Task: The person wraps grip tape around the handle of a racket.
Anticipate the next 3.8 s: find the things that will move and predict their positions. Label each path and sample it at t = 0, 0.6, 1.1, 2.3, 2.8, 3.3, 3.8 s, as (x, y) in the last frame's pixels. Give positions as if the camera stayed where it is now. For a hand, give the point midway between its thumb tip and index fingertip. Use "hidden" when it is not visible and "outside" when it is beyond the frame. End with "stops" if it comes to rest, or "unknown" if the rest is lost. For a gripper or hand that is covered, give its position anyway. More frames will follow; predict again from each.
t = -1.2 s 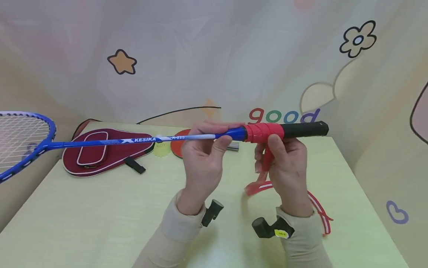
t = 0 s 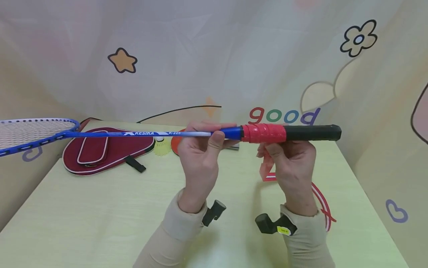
left hand: (224, 131) (221, 131) (216, 128) (215, 124) (218, 125) stops

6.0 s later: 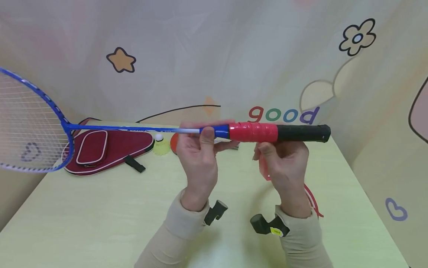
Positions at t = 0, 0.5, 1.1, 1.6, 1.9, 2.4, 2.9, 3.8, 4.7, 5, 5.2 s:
left hand: (216, 126) (223, 130) (222, 130) (225, 132) (227, 132) (222, 129) (222, 126) (225, 129) stops
right hand: (265, 130) (277, 133) (269, 139) (263, 138) (263, 138) (260, 133) (263, 136) (266, 137) (261, 140) stops

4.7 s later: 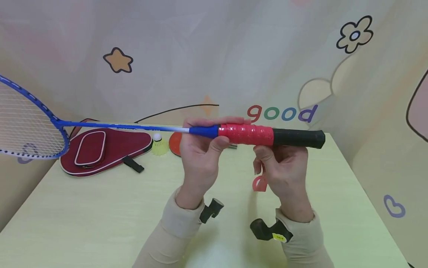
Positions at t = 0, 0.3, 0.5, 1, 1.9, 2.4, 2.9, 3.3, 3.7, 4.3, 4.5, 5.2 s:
left hand: (222, 130) (224, 131) (222, 129) (222, 125) (223, 125) (221, 126) (218, 126) (217, 126) (216, 124) (216, 121) (214, 121) (218, 126)

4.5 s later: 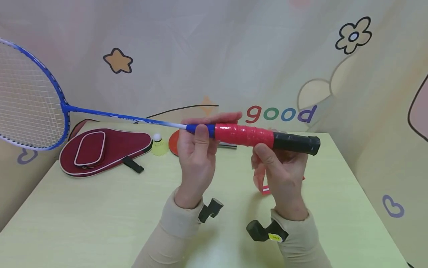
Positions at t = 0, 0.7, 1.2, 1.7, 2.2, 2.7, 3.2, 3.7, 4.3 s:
red grip tape: (246, 137) (245, 134) (248, 134) (249, 135) (249, 135) (251, 134) stops
left hand: (214, 121) (217, 126) (218, 126) (218, 128) (217, 126) (221, 125) (221, 124) (224, 127) (221, 124)

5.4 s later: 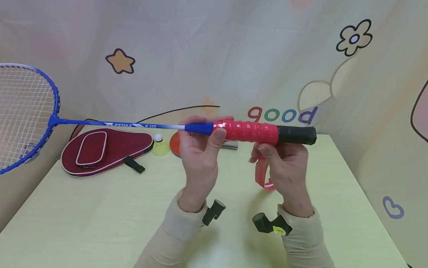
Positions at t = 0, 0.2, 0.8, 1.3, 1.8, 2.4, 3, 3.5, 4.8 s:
left hand: (215, 125) (215, 125) (221, 125) (223, 128) (219, 127) (218, 123) stops

